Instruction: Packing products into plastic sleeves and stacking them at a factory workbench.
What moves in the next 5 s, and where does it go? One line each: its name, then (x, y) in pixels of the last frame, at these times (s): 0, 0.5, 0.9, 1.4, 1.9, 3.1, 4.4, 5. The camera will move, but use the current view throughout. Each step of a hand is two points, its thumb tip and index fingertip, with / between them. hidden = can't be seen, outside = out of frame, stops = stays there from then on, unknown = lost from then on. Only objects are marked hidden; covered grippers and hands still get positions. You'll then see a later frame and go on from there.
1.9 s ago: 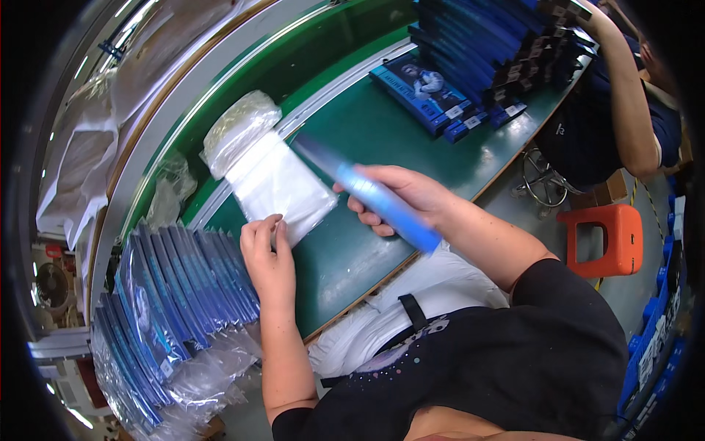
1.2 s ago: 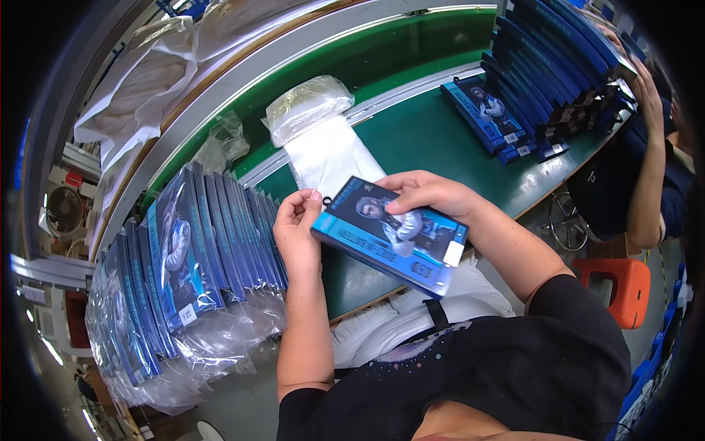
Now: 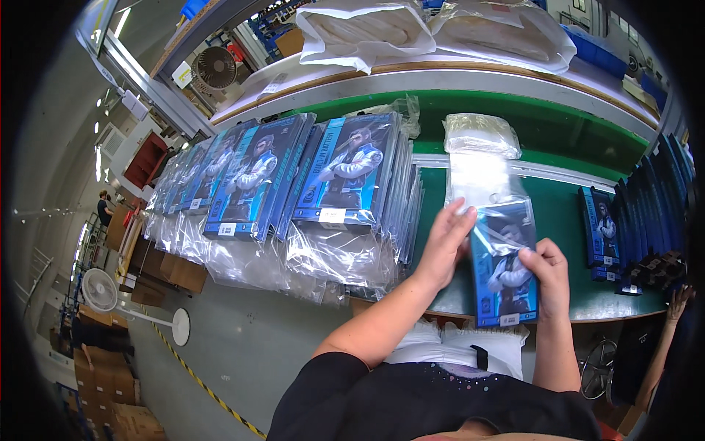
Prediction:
blue product box: (504, 265) (524, 197) (540, 258) (509, 296) (305, 133) hidden (273, 151) (273, 151)
clear plastic sleeve: (487, 204) (522, 191) (540, 258) (510, 296) (308, 133) hidden (266, 169) (266, 169)
blue product box: (599, 229) (599, 229) (599, 229) (599, 229) (599, 229) (578, 257) (569, 260) (569, 260)
left hand: (472, 214)/(476, 206) (524, 252)/(536, 242) (522, 259)/(539, 262) (456, 314)/(488, 273) (331, 181)/(323, 126) (449, 230)/(458, 220) (254, 302)/(207, 278) (271, 236)/(233, 199)
right hand: (524, 252)/(532, 259) (537, 264)/(565, 208) (496, 311)/(496, 302) (570, 284)/(571, 270) (565, 250)/(587, 229) (553, 257)/(591, 227) (465, 184)/(452, 182) (426, 165)/(426, 163)

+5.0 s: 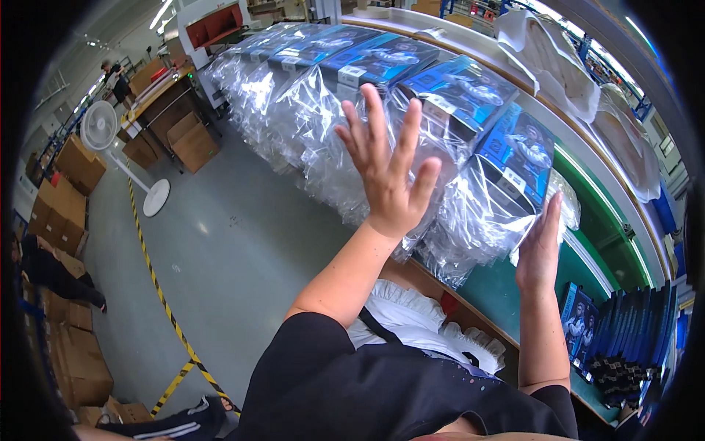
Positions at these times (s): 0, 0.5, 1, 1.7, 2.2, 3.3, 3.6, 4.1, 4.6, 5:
bunch of sleeved blue boxes: (518, 157) (518, 157) (521, 158) (573, 211) (523, 285) (639, 177) (543, 42) (213, 4) (240, 26) (248, 33)
left hand: (439, 163)/(418, 102) (437, 251)/(437, 234) (511, 221)/(511, 234) (547, 237)/(517, 180) (502, 327)/(511, 269) (633, 205)/(625, 182) outside/(527, 1) (177, 12)/(195, 9) (210, 21)/(220, 28) (220, 25)/(226, 40)
right hand: (561, 198)/(536, 189) (572, 221)/(532, 212) (569, 194)/(518, 201) (590, 259)/(567, 231) (499, 333)/(536, 302) (636, 248)/(610, 203) (676, 184)/(584, 93) (604, 243)/(589, 213) (600, 265)/(591, 247) (595, 263)/(589, 248)

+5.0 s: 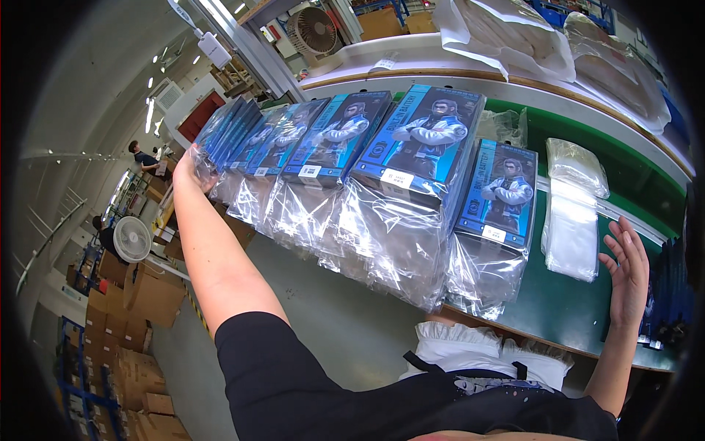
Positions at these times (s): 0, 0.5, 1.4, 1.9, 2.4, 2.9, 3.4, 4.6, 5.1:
bunch of sleeved blue boxes: (226, 135) (226, 130) (230, 128) (247, 131) (247, 131) (247, 131) (247, 131) hidden hidden
bunch of sleeved blue boxes: (501, 195) (501, 195) (501, 195) (501, 195) (524, 207) (548, 208) (531, 205) (554, 280) (620, 250)
left hand: (197, 140)/(209, 149) (191, 142)/(199, 159) (215, 134)/(211, 119) (242, 254)/(269, 245) (524, 264)/(522, 276) (473, 263)/(491, 286) (515, 276)/(520, 280) (534, 321)/(538, 298) (553, 264)/(563, 241)
right hand: (630, 238)/(621, 219) (630, 245)/(621, 228) (621, 244)/(610, 228) (558, 220)/(532, 227) (540, 194)/(511, 211) (557, 211)/(539, 210) (537, 208)/(519, 213) (544, 332)/(565, 291) (612, 306)/(604, 277)

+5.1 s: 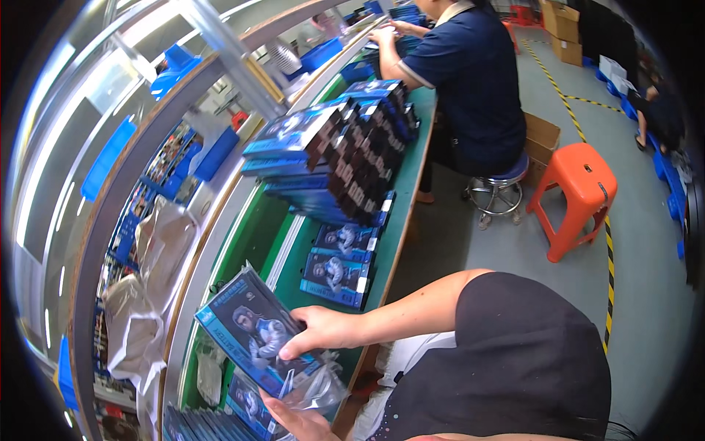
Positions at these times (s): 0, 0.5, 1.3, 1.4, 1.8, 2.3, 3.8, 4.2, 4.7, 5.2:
bunch of sleeved blue boxes: (259, 331) (225, 338) hidden hidden outside outside outside stops
bunch of sleeved blue boxes: (251, 402) (251, 402) (251, 402) (251, 402) (251, 402) (251, 402) (251, 402) (251, 402) (254, 409) (269, 408)
right hand: (287, 358)/(285, 341) (250, 374)/(243, 351) (214, 361)/(207, 334) (224, 344)/(218, 323) (247, 316)/(245, 297) (251, 315)/(251, 296) (281, 309)/(279, 305) (283, 363)/(298, 362) (258, 406)/(277, 404) (273, 404)/(286, 405)

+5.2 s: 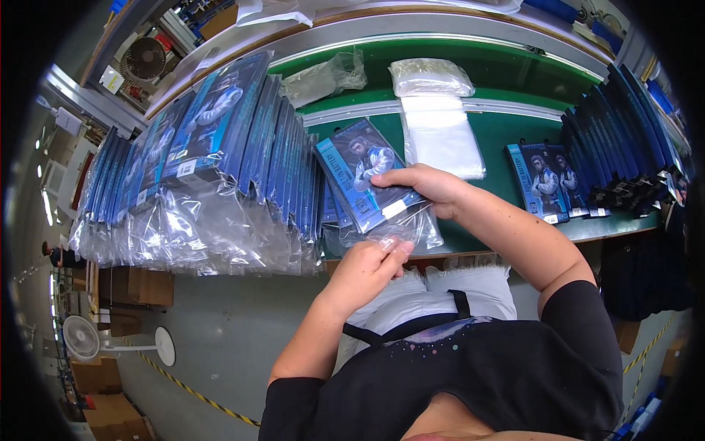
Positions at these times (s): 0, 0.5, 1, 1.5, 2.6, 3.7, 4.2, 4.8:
bunch of sleeved blue boxes: (369, 176) (390, 183) (422, 185) (498, 122) (127, 164) (125, 149) stops
sleeved blue box: hidden hidden hidden (358, 182) (358, 182) (358, 182) (358, 182) (375, 178)
left hand: (406, 245)/(401, 260) (415, 235)/(367, 182) (434, 231)/(413, 189) (451, 212)/(444, 186) (98, 195)/(115, 200) (128, 162)/(113, 156) (142, 291)/(131, 252) (405, 245)/(387, 202)
right hand: (376, 178)/(373, 189) (428, 233)/(442, 184) (447, 245)/(452, 203) (490, 215)/(469, 152) (506, 144)/(479, 143) (488, 157)/(470, 160) (409, 204)/(401, 208) (386, 204)/(396, 212)

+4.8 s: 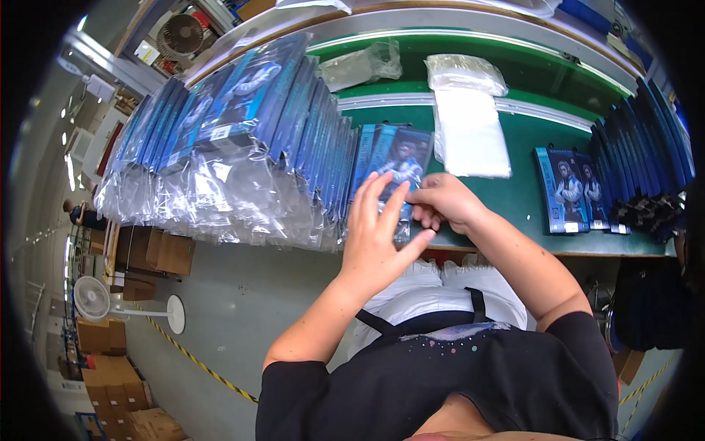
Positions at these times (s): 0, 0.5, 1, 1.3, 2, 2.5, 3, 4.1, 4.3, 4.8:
blue product box: (251, 90) (251, 90) (251, 90) (251, 90) (251, 90) (251, 90) (251, 90) (251, 90) (275, 83) (184, 107)
clear plastic sleeve: (243, 105) (243, 105) (243, 105) (243, 105) (243, 105) (243, 105) (243, 105) (243, 105) (270, 96) (180, 118)
sleeved blue box: (399, 165) (406, 128) (143, 106) (146, 115) (144, 118) (144, 118) hidden hidden hidden hidden
sleeved blue box: (363, 160) (363, 160) (363, 160) (363, 160) (363, 160) (387, 102) (158, 85) (129, 125) stops
left hand: (422, 234)/(407, 189) (326, 213)/(343, 134) (127, 140)/(120, 121) (143, 128)/(131, 132) (214, 245)/(199, 213) (405, 219)/(398, 147) (130, 146)/(120, 123) (282, 142)/(263, 94) (283, 148)/(242, 103) (191, 123)/(172, 101)
right hand: (407, 193)/(417, 201) (487, 187)/(458, 173) (505, 166)/(485, 168) (499, 170)/(482, 171) (383, 169)/(391, 186) (399, 202)/(389, 179) (458, 197)/(422, 149) (337, 98)/(331, 130) (274, 86)/(284, 119) (191, 60)/(217, 86)

